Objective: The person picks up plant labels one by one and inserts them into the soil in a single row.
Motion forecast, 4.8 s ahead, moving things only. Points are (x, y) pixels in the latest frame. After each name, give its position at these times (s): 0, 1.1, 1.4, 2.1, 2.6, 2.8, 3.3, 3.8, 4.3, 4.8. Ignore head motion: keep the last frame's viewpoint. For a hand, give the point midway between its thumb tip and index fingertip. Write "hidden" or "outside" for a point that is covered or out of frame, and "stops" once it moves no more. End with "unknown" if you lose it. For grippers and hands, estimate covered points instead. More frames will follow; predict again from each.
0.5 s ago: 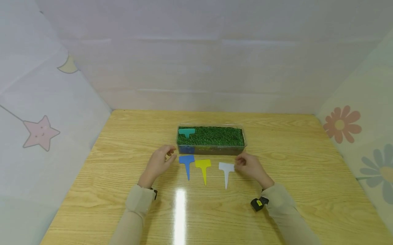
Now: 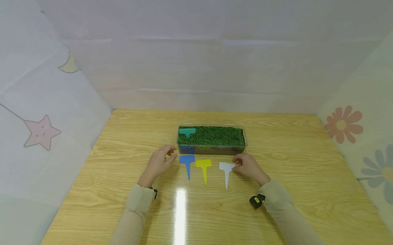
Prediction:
white T-shaped plant label: (227, 169) (227, 169) (226, 168) (224, 164) (221, 160) (220, 159) (215, 155) stops
left hand: (180, 153) (181, 153) (182, 153) (189, 153) (201, 153) (205, 153) (211, 153) (217, 153) stops
right hand: (236, 166) (237, 168) (236, 167) (235, 163) (231, 158) (231, 157) (225, 153) (223, 152) (222, 154) (248, 143)

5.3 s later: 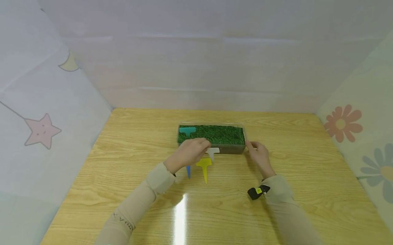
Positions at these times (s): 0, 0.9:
white T-shaped plant label: (212, 152) (211, 138)
left hand: (213, 150) (212, 136)

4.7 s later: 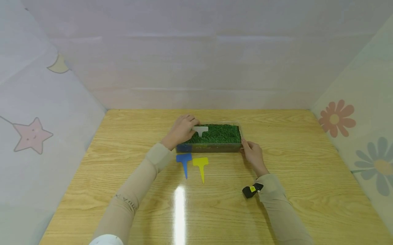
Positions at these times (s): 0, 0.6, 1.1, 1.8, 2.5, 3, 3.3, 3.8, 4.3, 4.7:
left hand: (202, 127) (197, 129) (181, 135) (172, 145) (174, 149) (174, 149) (175, 149) (177, 150) (178, 150) (180, 152)
right hand: (246, 141) (246, 141) (246, 141) (242, 150) (216, 165) (209, 175) (208, 178) (217, 172) stops

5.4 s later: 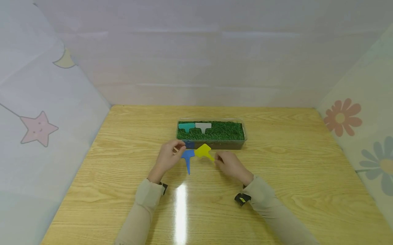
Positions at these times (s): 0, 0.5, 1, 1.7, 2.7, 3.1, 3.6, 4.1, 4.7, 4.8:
yellow T-shaped plant label: (204, 152) (204, 146) (206, 145) (207, 146) (208, 150) (208, 149) (211, 147) (214, 143) (220, 133) (220, 131)
left hand: (189, 147) (197, 142) (205, 140) (208, 145) (215, 144) (212, 142) (185, 135) (180, 131) stops
right hand: (219, 163) (217, 157) (216, 156) (216, 157) (213, 149) (213, 150) (217, 147) (221, 143) (227, 133) (227, 130)

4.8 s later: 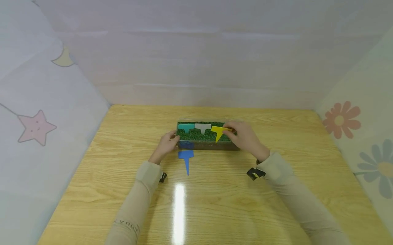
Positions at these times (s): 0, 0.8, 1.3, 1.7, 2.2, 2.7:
right hand: (226, 131) (226, 123) (227, 126) stops

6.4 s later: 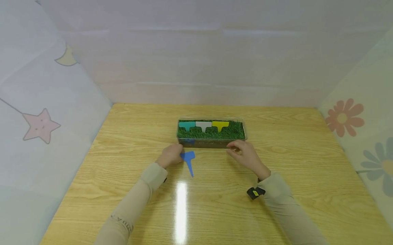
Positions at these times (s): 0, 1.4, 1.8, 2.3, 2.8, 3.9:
blue T-shaped plant label: (188, 159) (195, 159) (195, 160) (196, 161) (196, 162) (202, 148)
left hand: (186, 158) (197, 159) (198, 161) (197, 162) (197, 161) (200, 151)
right hand: (231, 150) (231, 151) (231, 151) (228, 155) (212, 159) (218, 153)

